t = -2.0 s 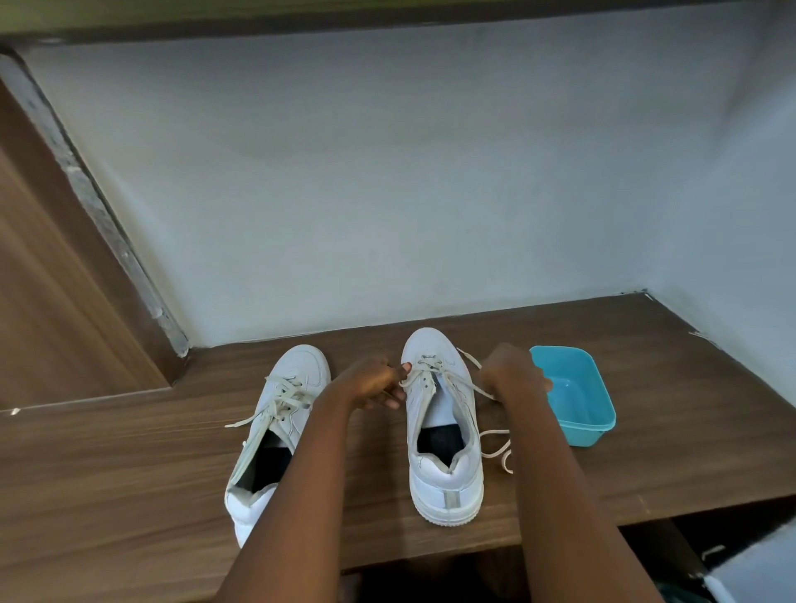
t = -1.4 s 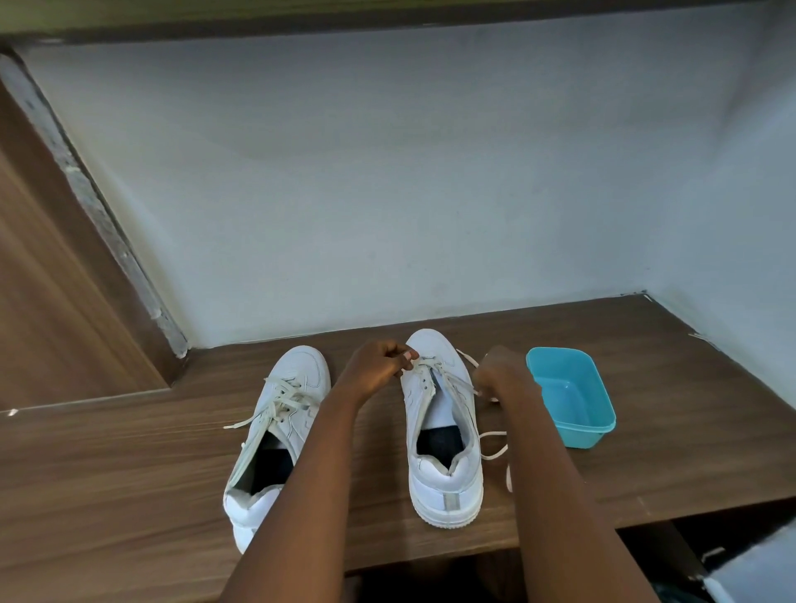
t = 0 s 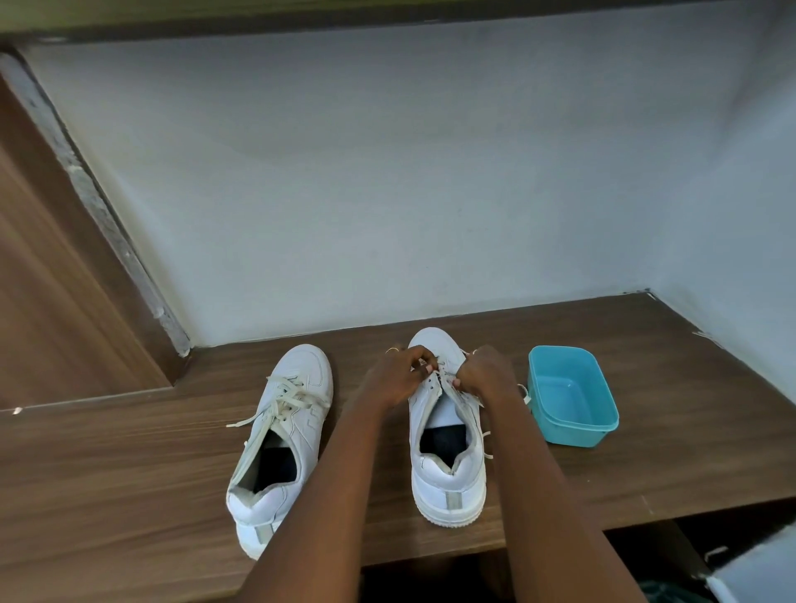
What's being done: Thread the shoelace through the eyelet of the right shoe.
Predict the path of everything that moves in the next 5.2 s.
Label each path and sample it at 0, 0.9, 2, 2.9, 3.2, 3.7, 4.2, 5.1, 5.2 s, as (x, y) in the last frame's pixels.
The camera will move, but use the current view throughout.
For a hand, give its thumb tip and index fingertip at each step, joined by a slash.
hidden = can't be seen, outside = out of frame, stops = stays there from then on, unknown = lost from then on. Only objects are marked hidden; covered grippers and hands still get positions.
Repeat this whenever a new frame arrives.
off-white shoelace: (460, 385) (452, 380) (486, 395) (489, 393) (485, 395) (484, 394) (483, 395) (477, 390) (476, 391)
left hand: (428, 362)/(433, 364) (428, 357)/(432, 365) (493, 342)/(493, 336) (498, 326)/(489, 338) (497, 376)/(483, 377) (492, 362)/(483, 367) (486, 336)/(481, 350) (447, 394)/(424, 406) (434, 383)/(418, 400)
right hand: (462, 379)/(469, 373) (442, 346)/(448, 355) (468, 304)/(468, 300) (470, 300)/(469, 295) (474, 293)/(474, 287) (469, 299)/(468, 294) (461, 314)/(460, 306) (445, 316)/(436, 324) (439, 339)/(438, 352)

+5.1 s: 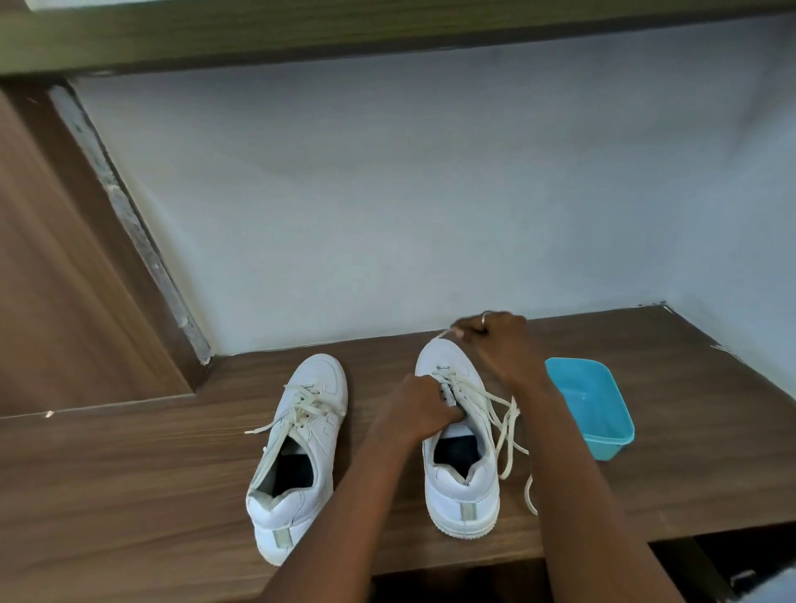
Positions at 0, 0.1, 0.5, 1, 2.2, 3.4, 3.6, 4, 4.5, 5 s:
off-white shoelace: (490, 400) (489, 402) (485, 408) (481, 413) (480, 412) (464, 388) (464, 388) (462, 382) stops
left hand: (460, 404)/(437, 415) (447, 393)/(431, 409) (423, 399)/(428, 409) (420, 403)/(435, 402) (402, 383)/(409, 371) (376, 359)/(375, 354) (432, 385)/(426, 393) (367, 370)/(358, 382) (407, 374)/(412, 372) (400, 367)/(402, 379)
right hand: (458, 327)/(450, 334) (453, 349)/(451, 362) (452, 375)/(445, 375) (447, 380)/(449, 379) (448, 386)/(440, 382) (468, 375)/(453, 365) (470, 376)/(451, 365) (489, 372)/(473, 371) (494, 367)/(483, 367) (493, 369)/(477, 371)

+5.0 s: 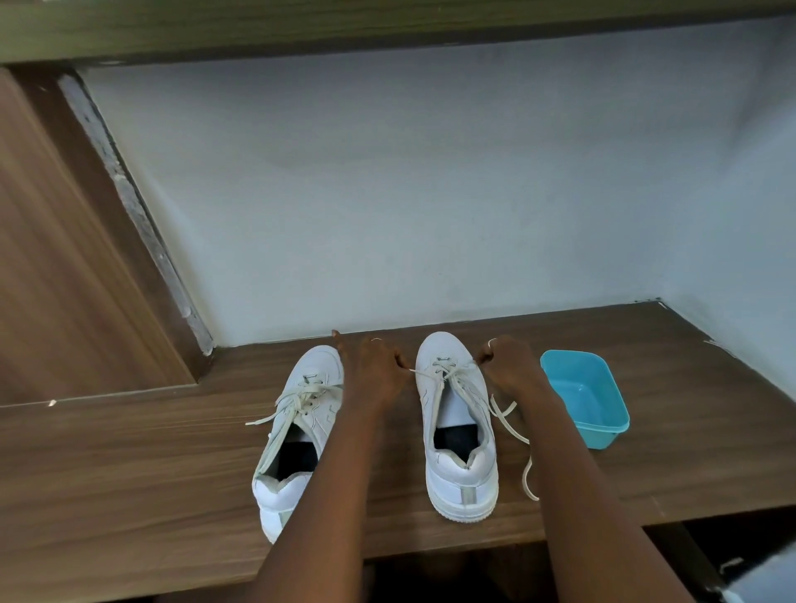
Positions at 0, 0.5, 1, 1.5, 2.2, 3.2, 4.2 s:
off-white shoelace: (461, 373) (459, 374) (449, 371) (440, 364) (441, 365) (443, 365) (491, 357)
left hand: (402, 358)/(404, 369) (386, 349)/(393, 358) (423, 370)/(415, 388) (408, 367)/(408, 378) (407, 389)/(414, 391) (418, 345)/(419, 350) (491, 388)/(479, 377)
right hand: (493, 360)/(477, 362) (483, 360)/(475, 362) (471, 369)/(468, 375) (475, 362)/(462, 366) (473, 348)/(469, 348) (450, 353)/(457, 364) (493, 286)/(497, 281)

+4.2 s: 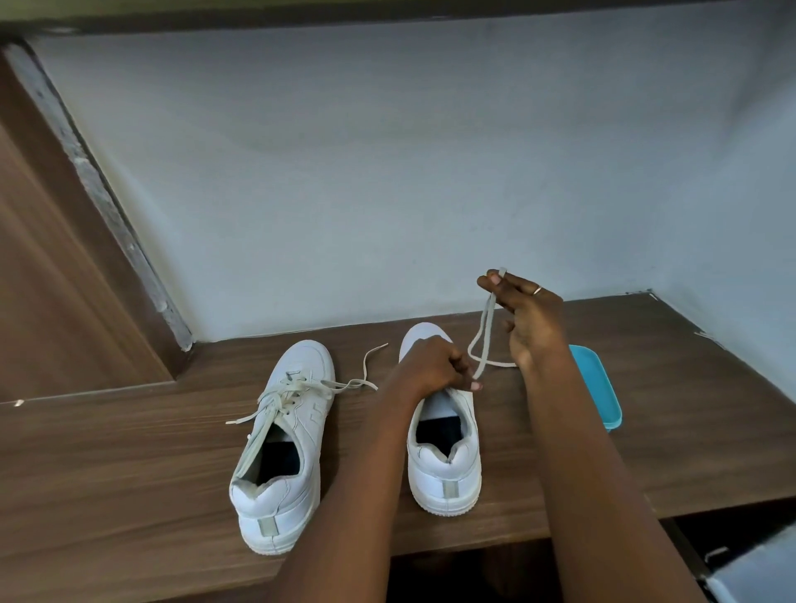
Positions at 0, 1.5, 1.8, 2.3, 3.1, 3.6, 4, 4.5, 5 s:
off-white shoelace: (481, 352) (489, 356) (485, 370) (487, 375) (481, 395) (428, 366) (423, 367) (422, 367) (413, 375)
left hand: (481, 384)/(469, 372) (505, 351)/(492, 354) (491, 336)/(479, 356) (487, 395)/(471, 389) (441, 392)/(416, 393) (405, 376)/(406, 387) (399, 382)/(396, 392) (394, 391)/(395, 391) (397, 389)/(402, 391)
right hand: (484, 278)/(487, 273) (471, 294)/(470, 287) (464, 301)/(463, 293) (480, 281)/(480, 274) (463, 304)/(455, 297) (437, 362)/(431, 365) (438, 365)/(433, 372) (441, 362)/(435, 372) (429, 364)/(419, 371)

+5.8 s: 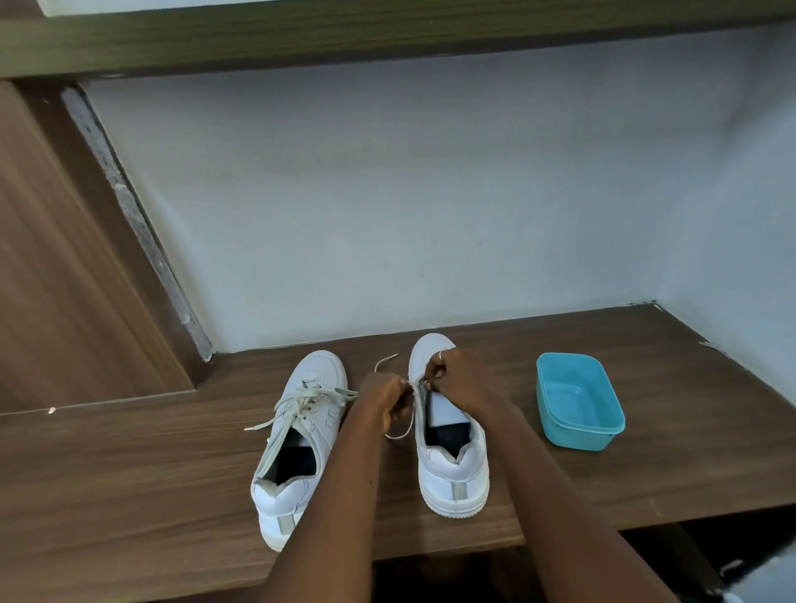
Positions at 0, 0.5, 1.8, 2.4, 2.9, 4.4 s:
off-white shoelace: (419, 384) (414, 386) (438, 378) (430, 381) (434, 379) (397, 385)
left hand: (400, 393)/(411, 388) (384, 358)/(387, 361) (420, 373)/(416, 379) (360, 404)/(357, 408) (423, 384)/(424, 383) (369, 391)/(358, 390)
right hand: (436, 378)/(425, 381) (439, 381)/(428, 381) (483, 384)/(482, 373) (489, 392)/(489, 396) (482, 393)/(483, 397) (478, 371)/(467, 362)

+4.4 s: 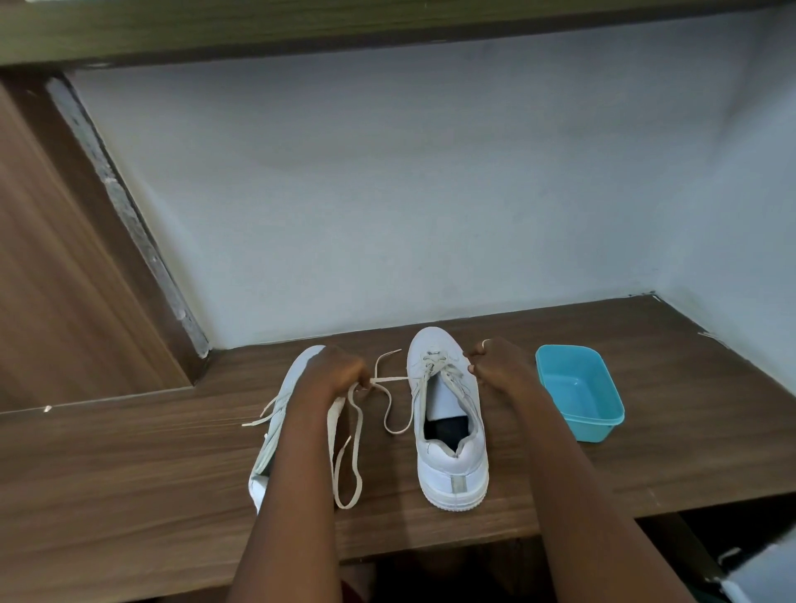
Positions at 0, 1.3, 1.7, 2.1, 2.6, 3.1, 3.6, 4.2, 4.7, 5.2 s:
off-white shoelace: (396, 379) (428, 373) (420, 379) (403, 382) (402, 400) (417, 397) (410, 397) (406, 408) (404, 407) (371, 379)
left hand: (367, 385)/(356, 384) (414, 387)/(397, 395) (398, 388)/(383, 388) (375, 397)/(362, 381) (408, 372)/(399, 381) (421, 385)/(420, 387) (410, 367)/(413, 381) (409, 396)/(412, 400) (415, 403)/(409, 400) (386, 312)/(391, 321)
right hand: (476, 364)/(465, 355) (459, 371)/(455, 366) (470, 371)/(454, 370) (480, 360)/(462, 365) (432, 382)/(446, 373) (451, 370)/(452, 364) (445, 374)/(448, 365) (429, 351)/(422, 358) (425, 359)/(425, 364) (409, 331)/(405, 335)

